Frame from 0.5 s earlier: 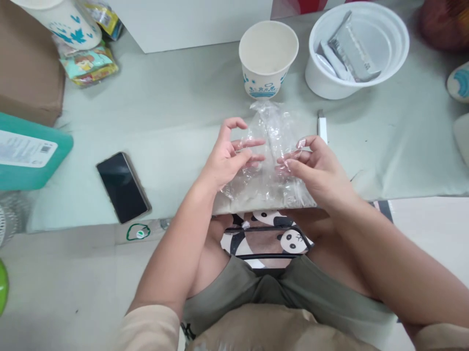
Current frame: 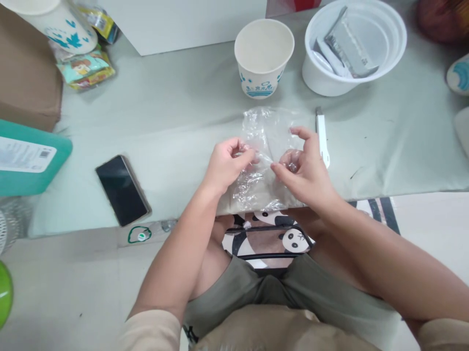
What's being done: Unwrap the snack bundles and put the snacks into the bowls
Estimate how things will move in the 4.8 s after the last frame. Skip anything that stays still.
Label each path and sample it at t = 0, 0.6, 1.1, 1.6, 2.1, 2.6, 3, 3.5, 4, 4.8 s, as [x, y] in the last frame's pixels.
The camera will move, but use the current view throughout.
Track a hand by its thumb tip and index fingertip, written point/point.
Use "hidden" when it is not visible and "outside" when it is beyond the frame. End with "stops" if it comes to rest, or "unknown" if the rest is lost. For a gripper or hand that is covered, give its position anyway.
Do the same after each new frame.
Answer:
small clear plastic wrap: [265, 161] [264, 152] [268, 153] [268, 157] [271, 146] [273, 160] [263, 159] [260, 169] [271, 168] [276, 163]
left hand: [261, 148]/[245, 155] [247, 161]/[251, 135] [253, 158]/[244, 151] [244, 134]/[239, 137] [247, 134]/[235, 132] [251, 153]/[241, 145] [250, 155]/[238, 146] [251, 157]/[252, 128] [271, 178]/[277, 152] [270, 171]/[266, 140]
right hand: [270, 163]/[285, 132] [284, 163]/[285, 133] [289, 161]/[292, 161] [293, 150]/[291, 138] [285, 153]/[295, 156] [293, 148]/[296, 145] [279, 162]/[287, 156] [259, 197]/[265, 198] [263, 182]/[263, 186] [281, 156]/[283, 155]

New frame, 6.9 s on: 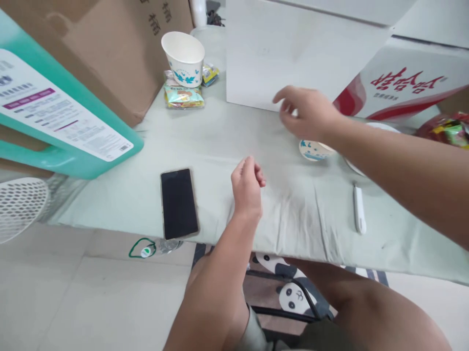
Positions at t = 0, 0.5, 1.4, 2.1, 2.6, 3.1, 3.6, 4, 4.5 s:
yellow and green snack bundle: [184, 97] [180, 98] [288, 168] [308, 184] [320, 190] [315, 192] [304, 181] [292, 172] [305, 183]
large clear plastic wrap: hidden hidden [287, 168] [316, 183] [326, 189] [323, 192] [313, 182] [303, 173] [315, 184]
white utility knife: [359, 209] [359, 209] [359, 209] [358, 199] [350, 209] [336, 212] [328, 220] [321, 225] [347, 196]
left hand: [253, 156]/[256, 170] [218, 162]/[230, 172] [270, 160]/[262, 156] [325, 184]/[299, 158] [337, 194]/[317, 176] [326, 189]/[313, 178] [316, 176]/[299, 168] [302, 164]/[284, 160] [325, 190]/[300, 159]
right hand: [283, 116]/[270, 105] [196, 122]/[182, 114] [294, 189]/[294, 182] [356, 202]/[361, 193] [348, 209]/[336, 202] [330, 208]/[327, 220] [322, 217]/[321, 229] [320, 223]/[322, 241] [350, 203]/[349, 198]

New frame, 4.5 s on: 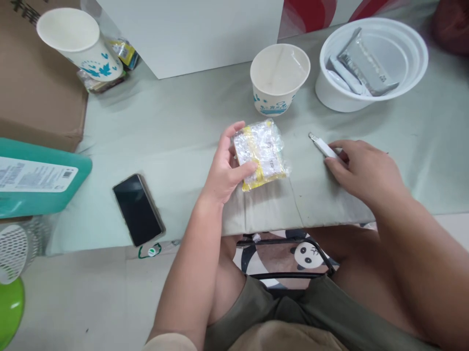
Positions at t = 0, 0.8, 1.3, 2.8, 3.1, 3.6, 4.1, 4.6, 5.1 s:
yellow and green snack bundle: [259, 154] [285, 185] [280, 173] [277, 183] [275, 182] [273, 171] [276, 170] [269, 168] [267, 165]
large clear plastic wrap: [261, 154] [317, 159] [292, 132] [288, 149] [285, 148] [284, 148] [282, 151] [275, 149] [261, 144]
white utility knife: [327, 150] [323, 139] stops
left hand: [264, 161]/[241, 126] [276, 197]/[284, 152] [281, 161]/[261, 149] [269, 156]/[263, 166] [272, 154]/[264, 165] [254, 148]/[246, 142] [253, 166]/[258, 157] [246, 163]/[246, 149] [229, 149]/[218, 140]
right hand: [329, 158]/[330, 152] [344, 133]/[342, 144] [295, 182]/[301, 164] [308, 169]/[305, 161] [299, 174]/[290, 158] [314, 162]/[301, 164] [319, 168]/[308, 173] [315, 169]/[304, 173] [307, 175]/[297, 166]

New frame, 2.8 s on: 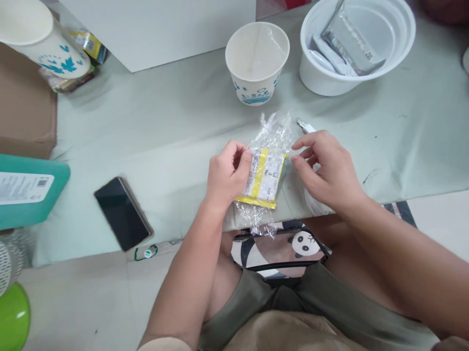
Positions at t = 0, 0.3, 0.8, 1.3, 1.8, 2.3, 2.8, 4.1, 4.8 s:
yellow and green snack bundle: [262, 177] [259, 176] [257, 165] [260, 164] [252, 163] [249, 159] [268, 154] [343, 37] [350, 36]
large clear plastic wrap: [270, 140] [266, 139] [265, 140] [264, 143] [256, 142] [238, 138] [238, 146] [232, 151] [256, 177]
left hand: [251, 150]/[246, 160] [251, 147]/[246, 159] [233, 142]/[225, 136] [237, 161]/[240, 151] [227, 158]/[226, 144] [203, 145]/[189, 137] [203, 146]/[198, 135] [183, 146]/[178, 142] [198, 160]/[194, 148]
right hand: [292, 160]/[288, 152] [283, 166]/[273, 150] [298, 153]/[285, 156] [303, 158]/[292, 164] [298, 160]/[288, 165] [290, 167]/[279, 158] [254, 186]/[261, 147] [335, 59]/[346, 33] [289, 146]/[291, 142]

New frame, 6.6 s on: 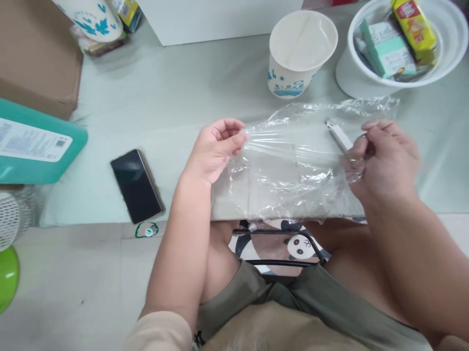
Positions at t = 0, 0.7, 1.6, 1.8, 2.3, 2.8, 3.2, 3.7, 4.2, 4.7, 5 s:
large clear plastic wrap: [300, 158] [292, 161] [274, 141] [282, 134] [296, 136] [316, 139] [316, 139] [336, 164] [350, 151] [296, 133] [292, 128]
left hand: [255, 135]/[242, 131] [231, 111]/[224, 123] [287, 155]/[283, 132] [295, 183]/[312, 162] [291, 175]/[302, 179] [290, 186]/[302, 192] [247, 157]/[251, 150] [259, 178]/[275, 159] [293, 195]/[295, 186] [244, 124]/[237, 136] [231, 129]/[230, 141]
right hand: [362, 135]/[367, 131] [369, 128]/[376, 118] [350, 131]/[358, 119] [351, 131]/[362, 119] [366, 124]/[374, 122] [393, 140]/[456, 87] [329, 183]/[328, 187] [427, 148]/[415, 156] [403, 129]/[409, 133] [337, 147]/[328, 154] [360, 134]/[354, 153]

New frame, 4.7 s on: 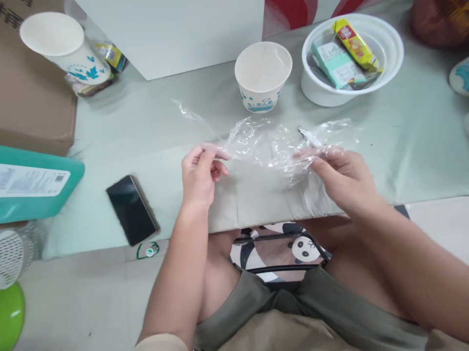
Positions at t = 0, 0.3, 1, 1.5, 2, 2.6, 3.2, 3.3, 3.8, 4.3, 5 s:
large clear plastic wrap: [267, 146] [264, 142] [267, 136] [275, 145] [265, 167] [263, 172] [255, 192] [259, 194] [259, 191] [257, 191] [253, 188]
left hand: [219, 145]/[216, 155] [211, 149]/[211, 160] [201, 147]/[201, 158] [204, 151]/[204, 155] [208, 145]/[207, 156] [209, 154]/[212, 168] [212, 166]/[212, 177] [217, 171]/[216, 182] [221, 173]/[222, 177] [232, 181]/[233, 183] [230, 173]/[225, 158]
right hand: [306, 155]/[300, 162] [325, 141]/[322, 158] [315, 147]/[311, 153] [335, 147]/[334, 147] [326, 147]/[320, 158] [321, 164]/[314, 145] [307, 202]/[301, 178] [307, 197]/[309, 174] [284, 197]/[280, 165] [291, 195]/[294, 198] [288, 195]/[283, 162]

